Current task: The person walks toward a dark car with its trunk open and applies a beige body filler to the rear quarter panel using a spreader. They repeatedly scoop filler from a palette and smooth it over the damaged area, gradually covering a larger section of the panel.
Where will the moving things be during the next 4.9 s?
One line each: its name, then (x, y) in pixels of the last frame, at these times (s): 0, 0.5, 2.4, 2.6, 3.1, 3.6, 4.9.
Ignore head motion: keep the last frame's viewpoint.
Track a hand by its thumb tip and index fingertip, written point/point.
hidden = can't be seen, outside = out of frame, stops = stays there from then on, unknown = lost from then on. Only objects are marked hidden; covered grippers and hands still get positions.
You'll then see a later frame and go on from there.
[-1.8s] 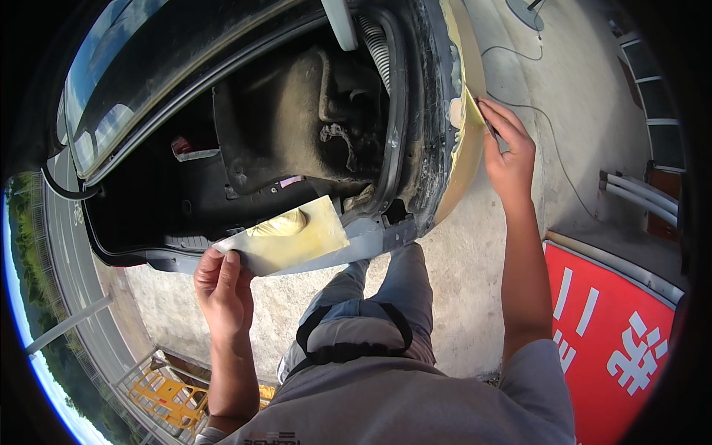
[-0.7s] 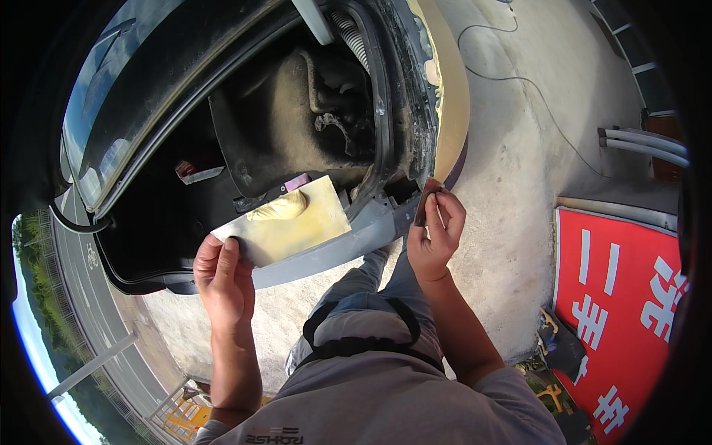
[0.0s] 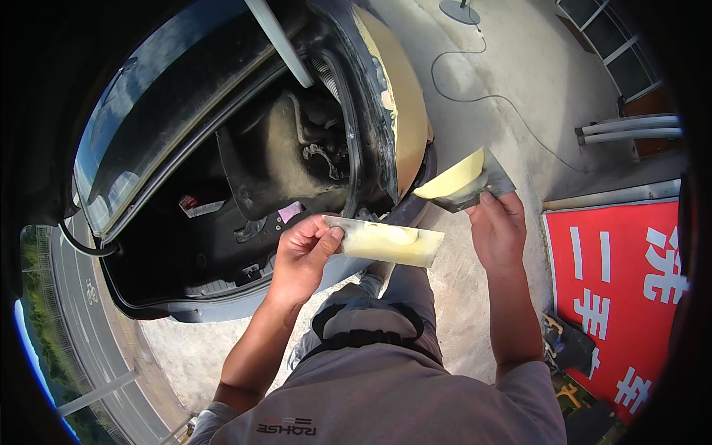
long rectangular metal filler palette blade: (383, 241) (391, 221) (287, 220) (284, 224) (356, 210) (305, 160) (420, 78)
short wide metal filler spreader: (466, 181) (442, 212) (397, 140) (383, 183) (417, 188) (472, 102) (446, 71)
left hand: (336, 229)/(333, 244) (345, 210)/(352, 207) (247, 237)/(251, 228) (244, 237)/(248, 229) (310, 196)/(316, 201) (264, 150)/(271, 142) (414, 89)/(411, 72)
right hand: (488, 196)/(480, 168) (461, 225)/(437, 217) (409, 161)/(389, 145) (402, 196)/(383, 180) (440, 198)/(420, 190) (478, 100)/(471, 92) (457, 66)/(441, 53)

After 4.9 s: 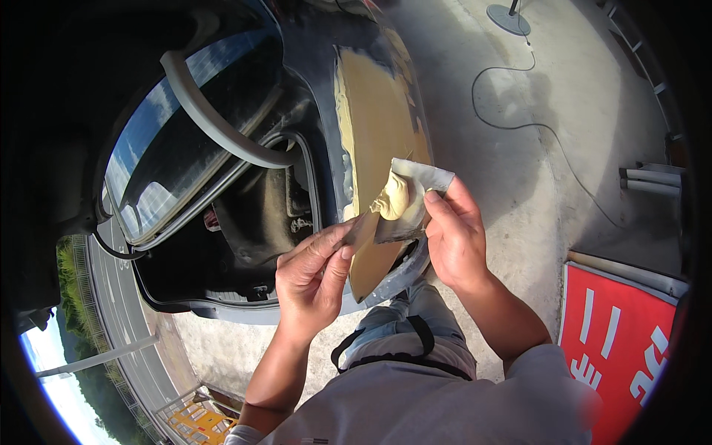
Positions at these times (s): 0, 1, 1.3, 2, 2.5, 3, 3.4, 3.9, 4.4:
long rectangular metal filler palette blade: (362, 230) (290, 234) (285, 247) (288, 242) (293, 229) (408, 228) (376, 197) (319, 179) (289, 226)
short wide metal filler spreader: (414, 200) (430, 81) (400, 73) (413, 105) (433, 184) (472, 188) (478, 197) (488, 140) (409, 69)
left hand: (348, 249)/(350, 225) (270, 251)/(280, 235) (268, 260)/(277, 244) (269, 259)/(277, 241) (265, 250)/(273, 235) (364, 221)/(372, 216) (337, 215)/(342, 196) (289, 222)/(289, 209) (275, 258)/(269, 246)
right hand: (432, 192)/(415, 167) (439, 80)/(433, 73) (410, 86)/(404, 72) (425, 125)/(417, 108) (449, 197)/(440, 178) (500, 207)/(481, 177) (496, 192)/(485, 178) (515, 142)/(504, 112) (421, 69)/(408, 61)

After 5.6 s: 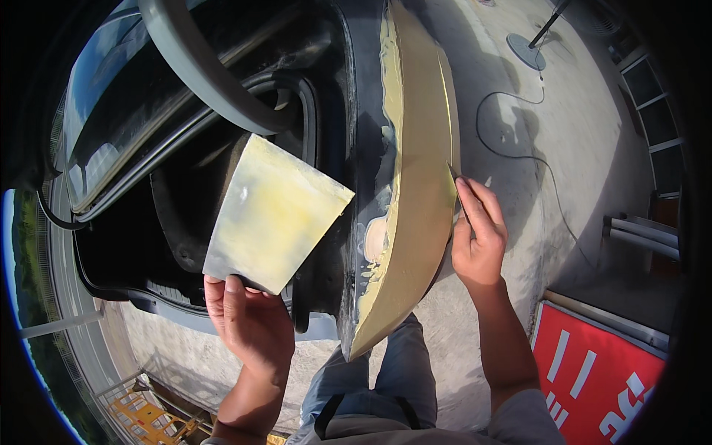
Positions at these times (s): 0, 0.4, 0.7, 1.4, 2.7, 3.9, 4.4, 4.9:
long rectangular metal filler palette blade: (275, 215) (337, 254) (496, 272) (489, 160) (226, 239) (397, 416) (233, 329) (221, 356)
short wide metal filler spreader: (456, 184) (549, 229) (603, 238) (568, 139) (448, 88) (467, 438) (520, 141) (426, 16)
left hand: (227, 280)/(221, 259) (238, 282)/(235, 257) (419, 256)/(428, 244) (436, 191)/(451, 153) (190, 296)/(185, 280) (314, 404)/(326, 389) (176, 353)/(176, 340) (187, 387)/(185, 374)
right hand: (471, 217)/(461, 182) (550, 246)/(555, 216) (616, 260)/(608, 213) (602, 152)/(589, 97) (471, 108)/(452, 83) outside/(470, 440) (529, 137)/(520, 115) (446, 26)/(426, 10)

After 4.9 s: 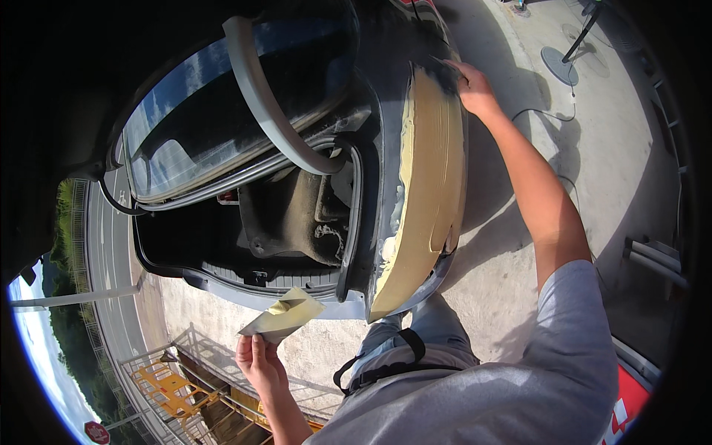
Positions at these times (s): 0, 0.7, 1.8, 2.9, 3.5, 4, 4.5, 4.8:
long rectangular metal filler palette blade: (283, 315) (269, 293) (295, 309) (337, 376) (357, 350) (379, 396) (361, 356) (332, 332)
short wide metal filler spreader: (447, 68) (442, 217) (388, 343) (386, 404) (365, 382) (377, 381) (410, 354) (397, 349)
left hand: (253, 335)/(254, 326) (236, 303)/(236, 300) (258, 303)/(264, 300) (305, 350)/(318, 347) (322, 332)/(332, 326) (368, 368)/(380, 365) (332, 331)/(343, 327) (293, 315)/(304, 312)
right hand: (463, 77)/(447, 62) (459, 231)/(449, 206) (391, 358)/(393, 343) (403, 419)/(383, 400) (386, 406)/(374, 383) (384, 379)/(370, 367) (428, 377)/(421, 358) (420, 356)/(413, 346)

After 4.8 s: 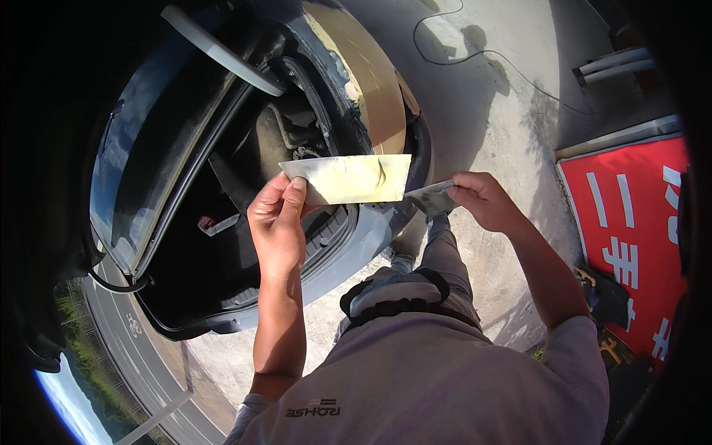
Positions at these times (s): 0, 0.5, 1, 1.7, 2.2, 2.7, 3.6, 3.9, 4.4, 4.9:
long rectangular metal filler palette blade: (348, 179) (274, 226) (264, 230) (271, 233) (357, 235) (312, 232) (302, 239) stops
short wide metal filler spreader: (432, 198) (410, 226) (406, 221) (415, 200) (433, 183) (422, 222) (429, 210) (426, 206) (428, 207) (420, 222)
left hand: (300, 183)/(309, 173) (230, 239)/(233, 219) (221, 248)/(224, 228) (226, 251)/(230, 237) (310, 229)/(318, 222) (272, 239)/(281, 231) (264, 249)/(271, 240) stops
right hand: (457, 187)/(443, 186) (419, 224)/(416, 217) (416, 214)/(413, 207) (425, 196)/(425, 191) (453, 187)/(440, 180) (433, 217)/(429, 212) (436, 203)/(433, 200) (434, 199)/(434, 196) (435, 202)/(435, 199) (427, 213)/(428, 212)

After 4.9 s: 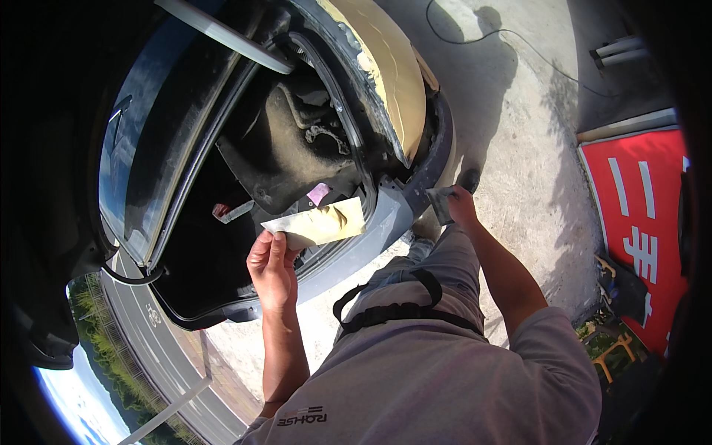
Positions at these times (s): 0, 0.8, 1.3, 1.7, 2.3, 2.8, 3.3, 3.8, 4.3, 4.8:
long rectangular metal filler palette blade: (317, 224) (417, 240) (305, 205) (300, 200) (303, 189) (301, 188) (301, 192) (300, 186) (292, 198) (285, 214)
short wide metal filler spreader: (442, 205) (431, 185) outside outside outside outside outside outside (368, 15) (407, 68)
left hand: (277, 235)/(284, 227) (355, 211)/(361, 200) (267, 219)/(275, 211) (268, 221)/(270, 211) (272, 212)/(273, 201) (272, 212)/(272, 203) (272, 217)/(272, 207) (270, 215)/(270, 204) (259, 220)/(262, 212) (252, 230)/(255, 222)
right hand: (449, 195)/(450, 194) (443, 169)/(437, 173) outside outside outside outside outside outside (387, 17)/(365, 9) (426, 83)/(404, 64)

